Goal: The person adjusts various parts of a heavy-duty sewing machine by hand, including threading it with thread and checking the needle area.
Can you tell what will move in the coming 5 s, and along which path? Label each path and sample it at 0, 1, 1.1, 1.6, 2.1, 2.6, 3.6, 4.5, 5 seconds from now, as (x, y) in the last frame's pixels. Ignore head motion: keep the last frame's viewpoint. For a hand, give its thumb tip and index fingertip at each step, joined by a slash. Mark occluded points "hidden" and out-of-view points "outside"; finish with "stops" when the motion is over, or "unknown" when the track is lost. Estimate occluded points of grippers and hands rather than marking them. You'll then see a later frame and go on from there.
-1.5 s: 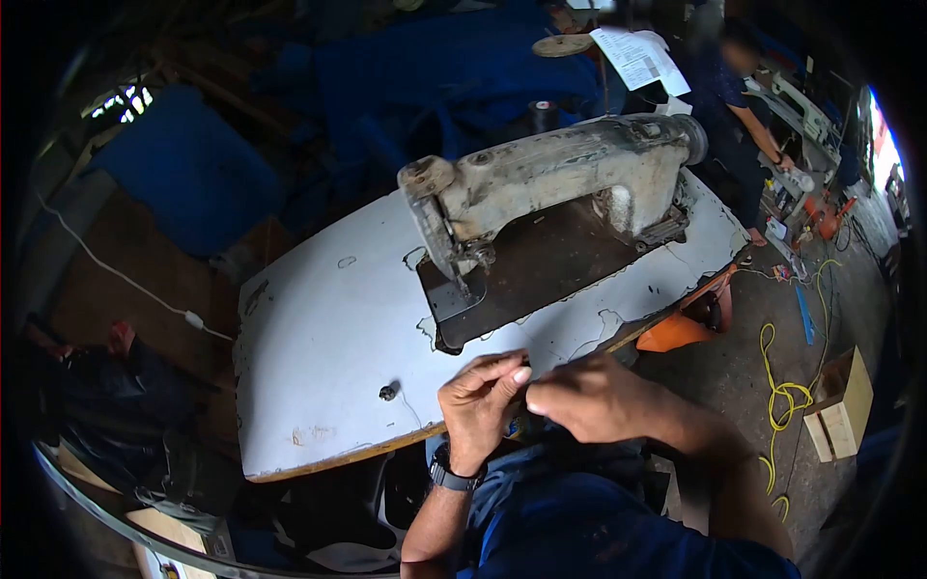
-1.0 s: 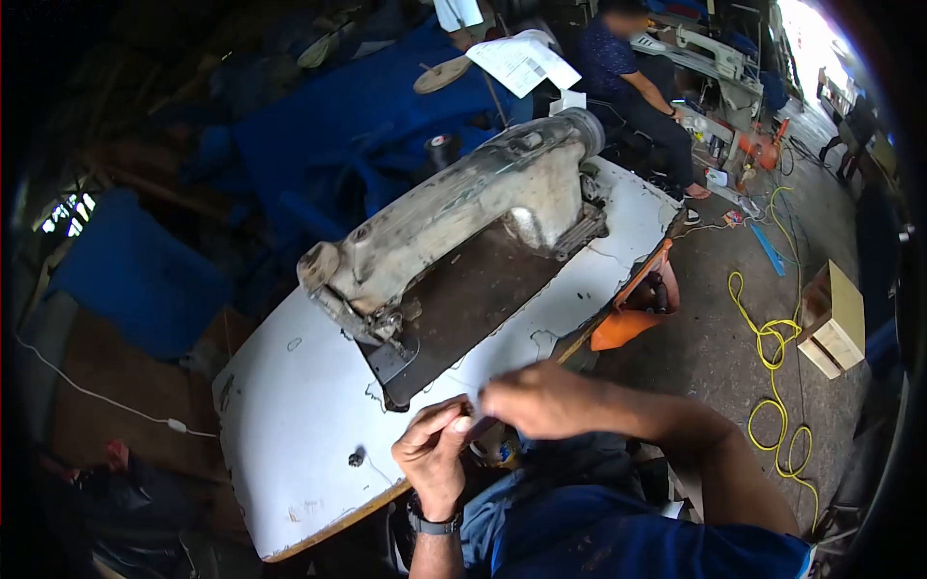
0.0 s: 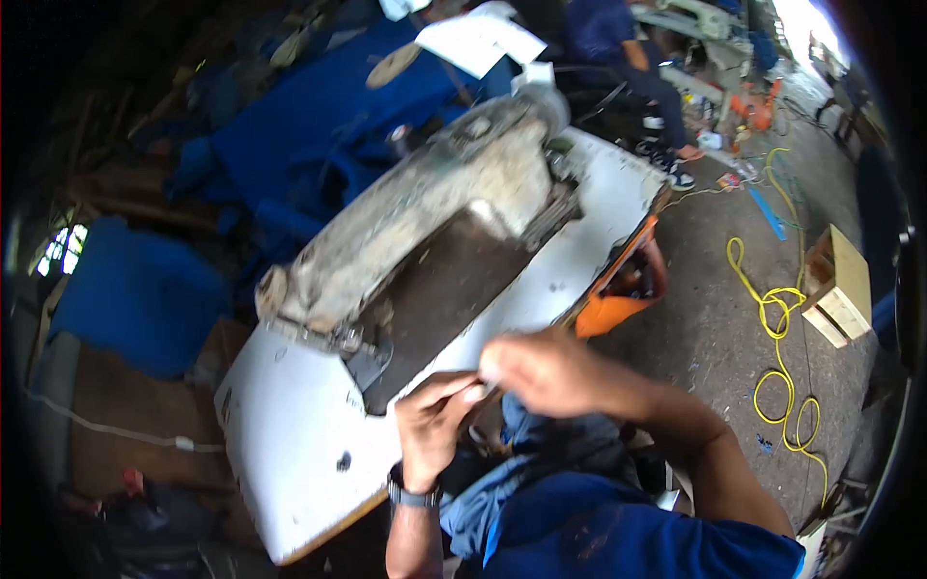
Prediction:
small metal bobbin: (482, 381) hidden hidden (557, 168) stops
thin dark sewing thread: (485, 382) hidden hidden (521, 309) (521, 304) (544, 287) (561, 293) (524, 326) (525, 340)
left hand: (477, 392)/(474, 379) (535, 416)/(532, 401) (507, 432)/(504, 423) (437, 429)/(431, 424) (439, 427)/(432, 421) (440, 427)/(436, 423) (452, 423)/(448, 416) (460, 439)/(458, 439) (532, 472)/(534, 462)
right hand: (490, 375)/(493, 366) (675, 199)/(657, 195) (678, 183)/(667, 180) (571, 148)/(571, 149) (574, 150)/(572, 159) (591, 163)/(588, 159) (654, 209)/(653, 204) (606, 212)/(608, 222) (625, 277)/(603, 283)

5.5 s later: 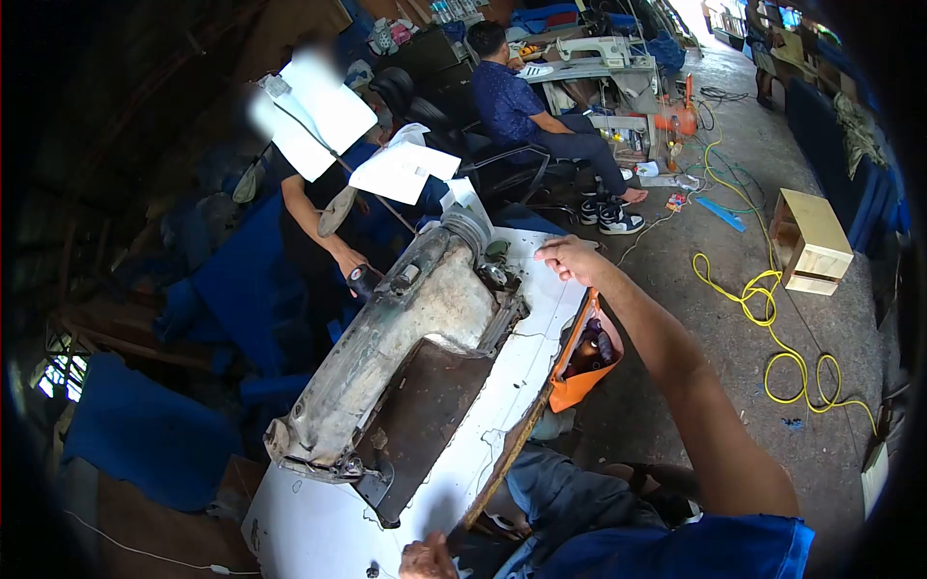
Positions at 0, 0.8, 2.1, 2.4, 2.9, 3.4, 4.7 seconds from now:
thin dark sewing thread: (510, 410) (493, 432) (500, 418) (499, 411) hidden hidden (509, 391)
right hand: (538, 251)/(540, 257) (536, 259)/(542, 265) (536, 268)/(540, 271) (536, 267)/(540, 271) (535, 266)/(540, 271) (517, 273)/(527, 275) (500, 250)/(507, 261)

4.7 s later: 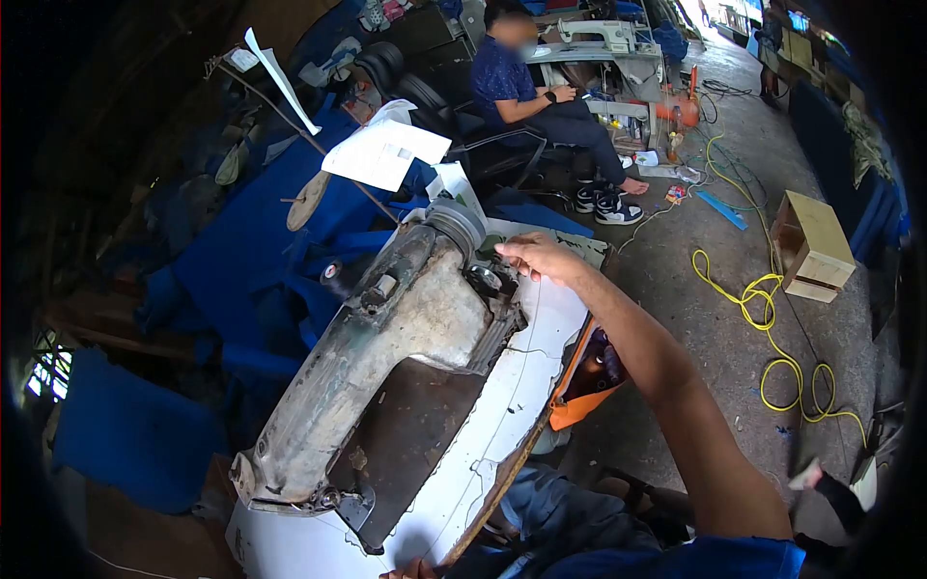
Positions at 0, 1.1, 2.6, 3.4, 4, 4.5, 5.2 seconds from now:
thin dark sewing thread: (503, 417) (507, 390) (496, 410) (504, 414) (508, 420) (502, 423) (509, 420)
right hand: (495, 249)/(503, 262) (583, 142)/(572, 151) (507, 254)/(501, 253) (508, 273)/(503, 257) (510, 266)/(514, 267) (471, 265)/(487, 251) (538, 261)/(541, 271)

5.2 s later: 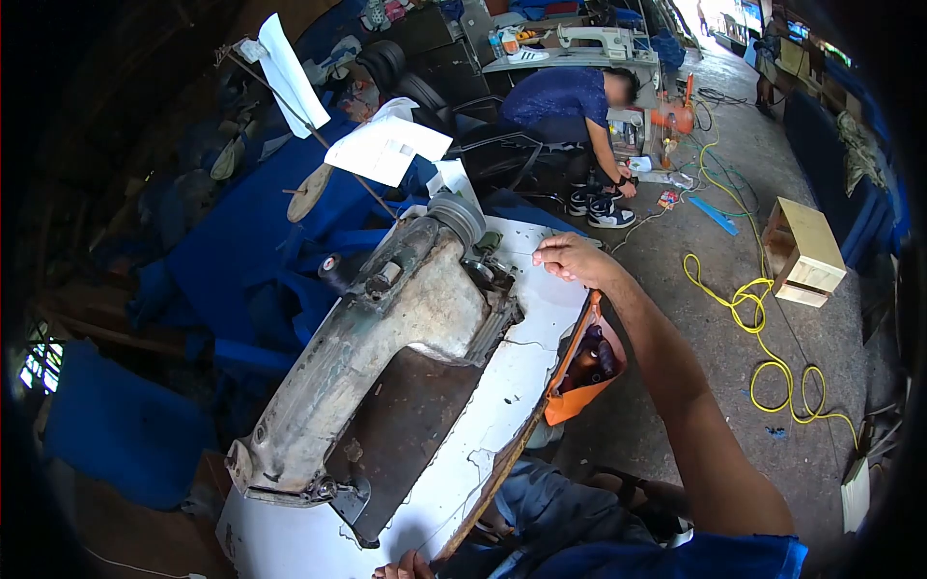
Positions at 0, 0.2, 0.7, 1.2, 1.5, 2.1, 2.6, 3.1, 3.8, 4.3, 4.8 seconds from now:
thin dark sewing thread: (507, 410) (507, 410) (486, 440) (503, 425) (500, 421) (487, 445) (495, 431) (502, 417) (495, 421) (501, 417) (508, 414)

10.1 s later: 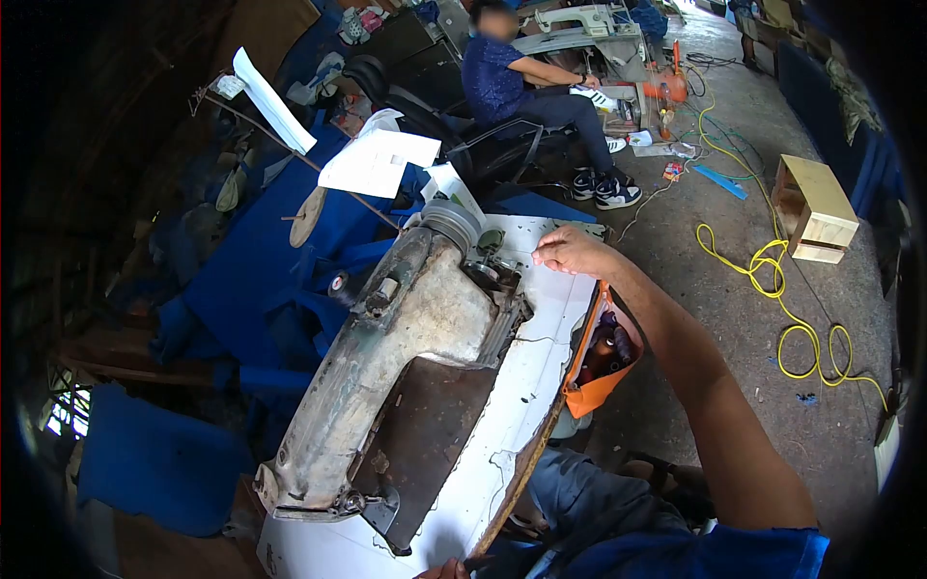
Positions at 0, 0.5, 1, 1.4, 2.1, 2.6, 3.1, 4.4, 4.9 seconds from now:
thin dark sewing thread: (523, 411) (523, 412) (523, 411) (523, 411) (522, 412) (512, 404) (508, 404) (494, 423) (499, 423)
left hand: (457, 569)/(452, 563) (457, 568)/(453, 563) (457, 568)/(451, 562) (458, 569)/(454, 563) (456, 571)/(451, 566) (456, 567)/(449, 561) outside/(440, 566) (490, 573)/(485, 567) (550, 486)/(538, 466)
right hand: (534, 258)/(539, 265) (535, 258)/(540, 265) (535, 260)/(539, 268) (535, 260)/(539, 268) (534, 260)/(537, 268) (510, 256)/(515, 265) (497, 247)/(505, 256) (605, 414)/(610, 426) (550, 470)/(544, 472)

